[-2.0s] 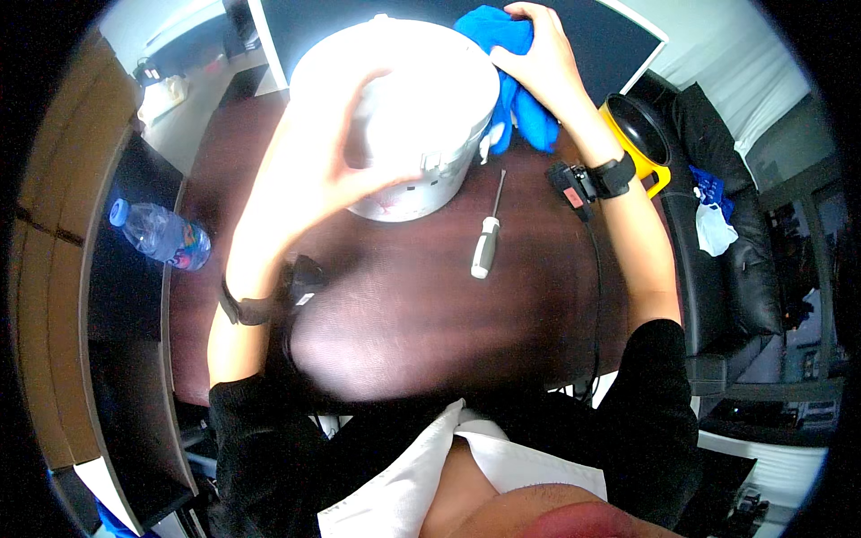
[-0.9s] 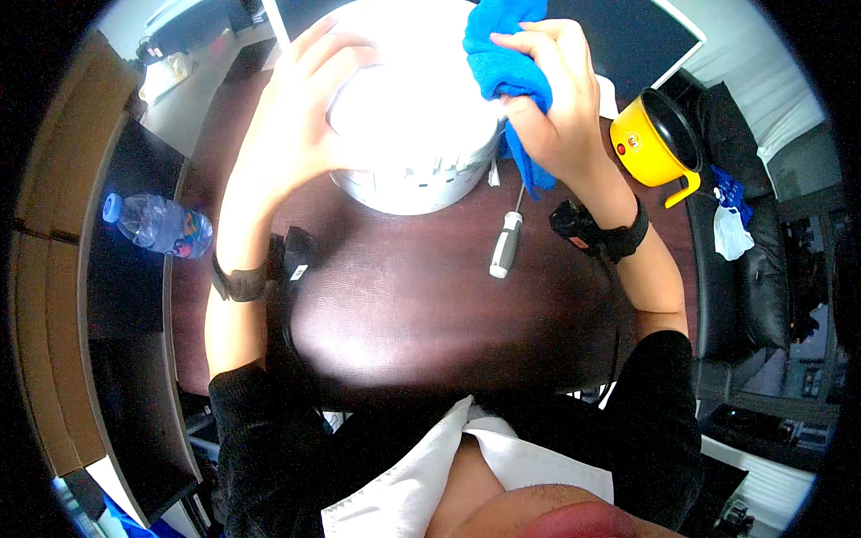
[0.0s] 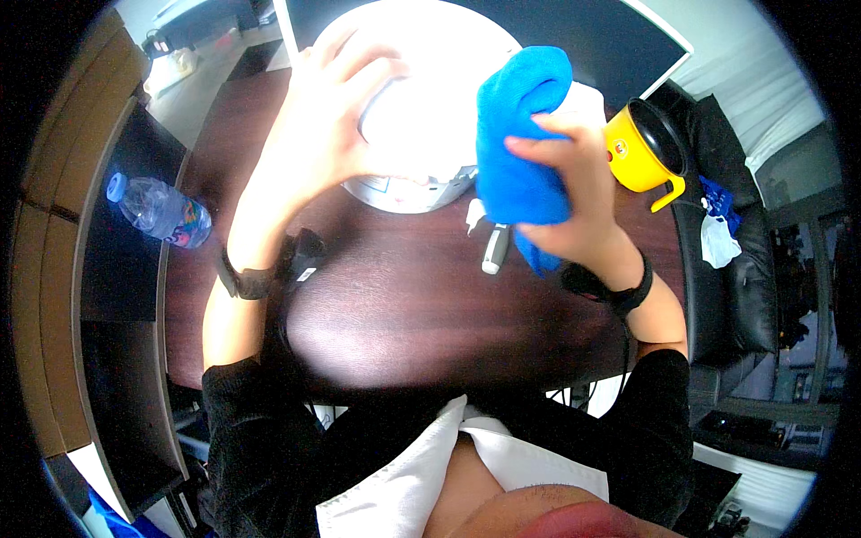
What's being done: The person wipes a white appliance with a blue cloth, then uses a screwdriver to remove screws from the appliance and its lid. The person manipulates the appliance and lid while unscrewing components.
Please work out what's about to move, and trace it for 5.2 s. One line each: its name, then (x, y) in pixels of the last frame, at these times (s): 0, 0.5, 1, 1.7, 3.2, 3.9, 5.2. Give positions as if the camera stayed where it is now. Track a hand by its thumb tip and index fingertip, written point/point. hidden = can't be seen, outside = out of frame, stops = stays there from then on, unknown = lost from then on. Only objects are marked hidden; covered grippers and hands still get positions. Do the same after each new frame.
blue cloth: (518, 141) (460, 101) (450, 98) (445, 31) (615, 229) (633, 255) (633, 255)
left hand: (406, 162)/(413, 70) (405, 157)/(396, 56) (411, 153)/(402, 65) (423, 151)/(406, 63) (375, 142)/(371, 57) (375, 136)/(379, 50) (572, 8)/outside
right hand: (512, 213)/(507, 146) (438, 71)/(418, 12) (479, 103)/(431, 55) (414, 6)/outside (648, 234)/(643, 200) (714, 165)/(694, 135) (713, 156)/(699, 142)

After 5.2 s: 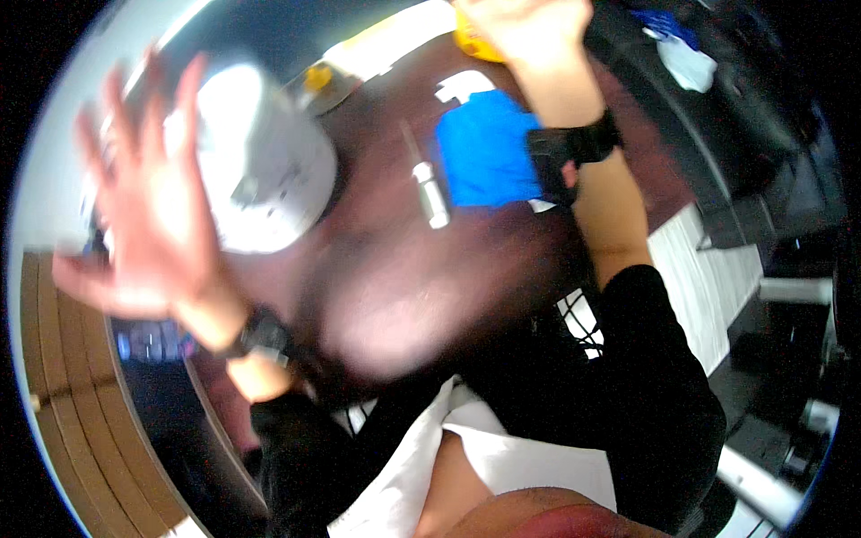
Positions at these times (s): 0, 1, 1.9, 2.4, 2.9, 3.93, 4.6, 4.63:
left hand: (53, 258)/(101, 92) (109, 132)/(175, 4) (141, 95)/outside (268, 9)/outside (574, 187)/(546, 127) (567, 176)/(548, 140) (251, 44)/(350, 10) (268, 32)/(354, 11)
right hand: outside (309, 291)/(339, 241) (320, 280)/(345, 238) outside/(378, 39) outside outside outside outside

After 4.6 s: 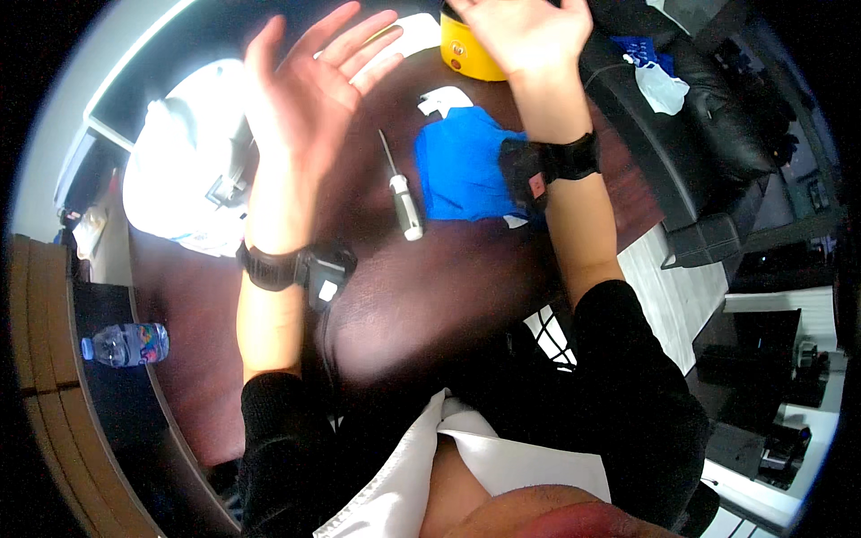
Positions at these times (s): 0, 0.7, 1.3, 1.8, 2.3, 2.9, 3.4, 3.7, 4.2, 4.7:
white plastic hinge cover: (444, 101) (444, 101) (460, 99) (461, 93) (358, 101) (258, 166) (268, 158) (281, 166) (275, 182) (271, 189)
left hand: (284, 14)/(367, 8) (522, 506)/(507, 389) (463, 524)/(472, 419) (442, 515)/(464, 409) (219, 176)/(176, 140) (236, 205)/(180, 137) (234, 202)/(187, 136) (239, 209)/(197, 137) (243, 208)/(203, 139) (233, 215)/(201, 136)
right hand: outside (480, 105)/(487, 115) (446, 91)/(484, 96) (447, 94)/(474, 92) (361, 99)/(356, 79) (263, 180)/(236, 169) (260, 180)/(260, 123) (265, 194)/(300, 156) stops

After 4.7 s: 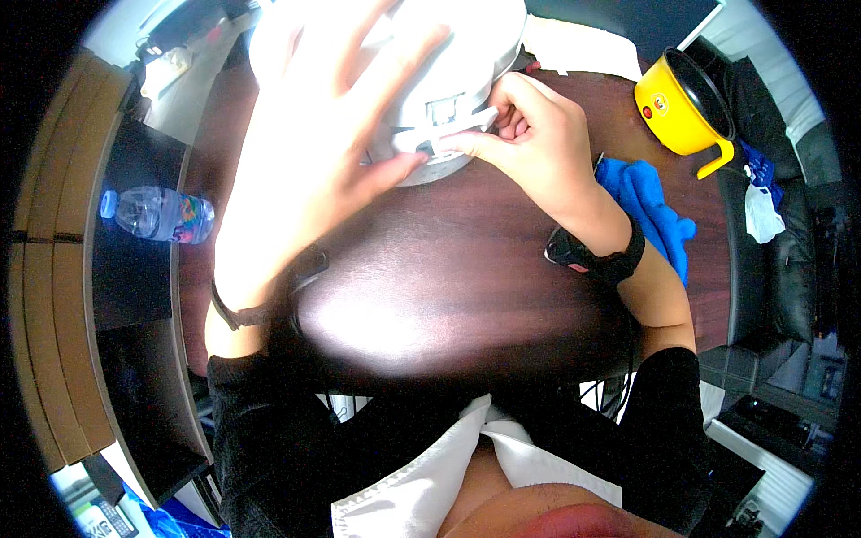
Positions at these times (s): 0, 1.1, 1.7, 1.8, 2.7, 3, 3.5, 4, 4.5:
white plastic hinge cover: (447, 134) (453, 141) (512, 131) (527, 108) (442, 78) (485, 98) (449, 149) (444, 168) (447, 159)
left hand: (407, 145)/(436, 28) (408, 167)/(391, 18) (406, 170)/(396, 15) (402, 162)/(395, 18) (380, 108)/(360, 99) (400, 150)/(387, 114) (393, 151)/(360, 120) (380, 185)/(335, 165) (405, 204)/(362, 179)
right hand: (442, 146)/(498, 118) (455, 128)/(506, 113) (542, 110)/(560, 74) (565, 86)/(569, 45) (483, 137)/(483, 66) (515, 139)/(520, 102) (496, 171)/(502, 148) (500, 202)/(490, 188) (483, 191)/(469, 173)

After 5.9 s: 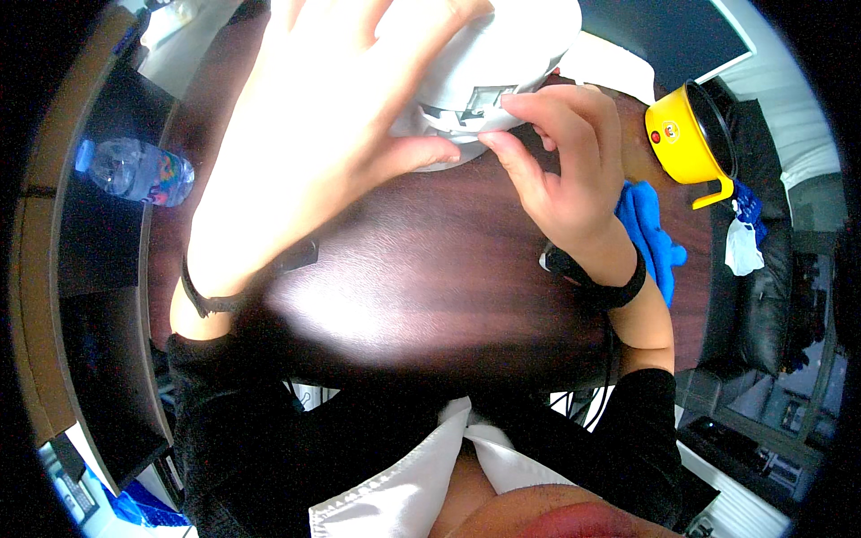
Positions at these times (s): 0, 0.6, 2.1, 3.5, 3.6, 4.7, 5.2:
white plastic hinge cover: (464, 126) (475, 124) (486, 108) (480, 120) (475, 120) (459, 118) (465, 119)
left hand: (444, 114)/outside (425, 111)/(477, 3) (458, 112)/(503, 11) (447, 109)/(498, 10) (441, 112)/(498, 14) (401, 128)/(477, 7) (444, 117)/(509, 15)
right hand: (485, 140)/(498, 103) (491, 148)/(505, 107) (498, 84)/(522, 5) (487, 90)/(504, 11) (484, 94)/(503, 10) (489, 111)/(513, 4) (479, 235)/(500, 206)

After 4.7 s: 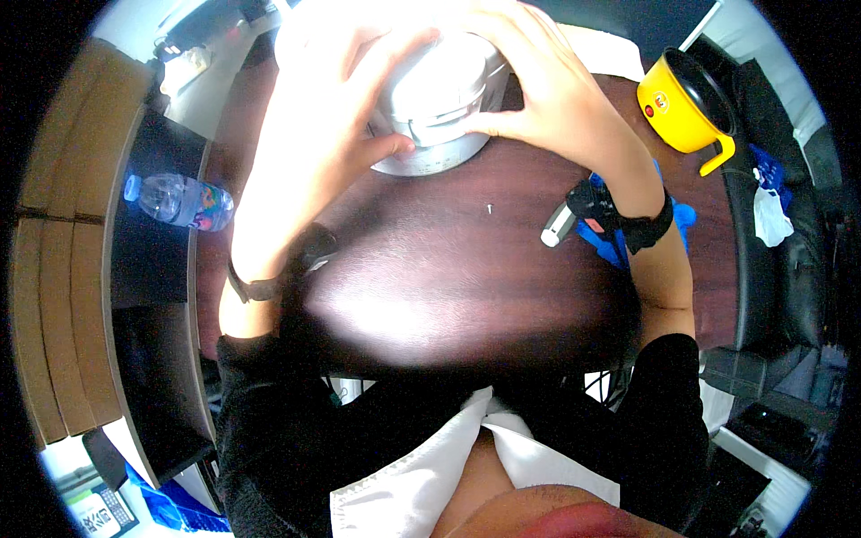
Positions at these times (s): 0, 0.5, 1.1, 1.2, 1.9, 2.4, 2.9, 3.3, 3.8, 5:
small metal screw: (488, 207) (488, 207) hidden hidden hidden (455, 127) (449, 125) (449, 120) (446, 124) (453, 119)
left hand: (399, 141)/(429, 34) (429, 126)/(453, 34) (422, 126)/(442, 36) (424, 124)/(444, 35) (428, 121)/(445, 31) (432, 124)/(446, 29) (433, 124)/(439, 25) (431, 122)/(436, 24) (439, 126)/(444, 27) (438, 120)/(448, 38)
right hand: (468, 115)/(463, 22) (493, 229)/(509, 200) (479, 206)/(499, 196) (479, 204)/(498, 194) (491, 211)/(504, 202) (453, 142)/(466, 135) (451, 123)/(469, 117) (449, 126)/(466, 122) (447, 129)/(466, 124) (461, 108)/(471, 161)

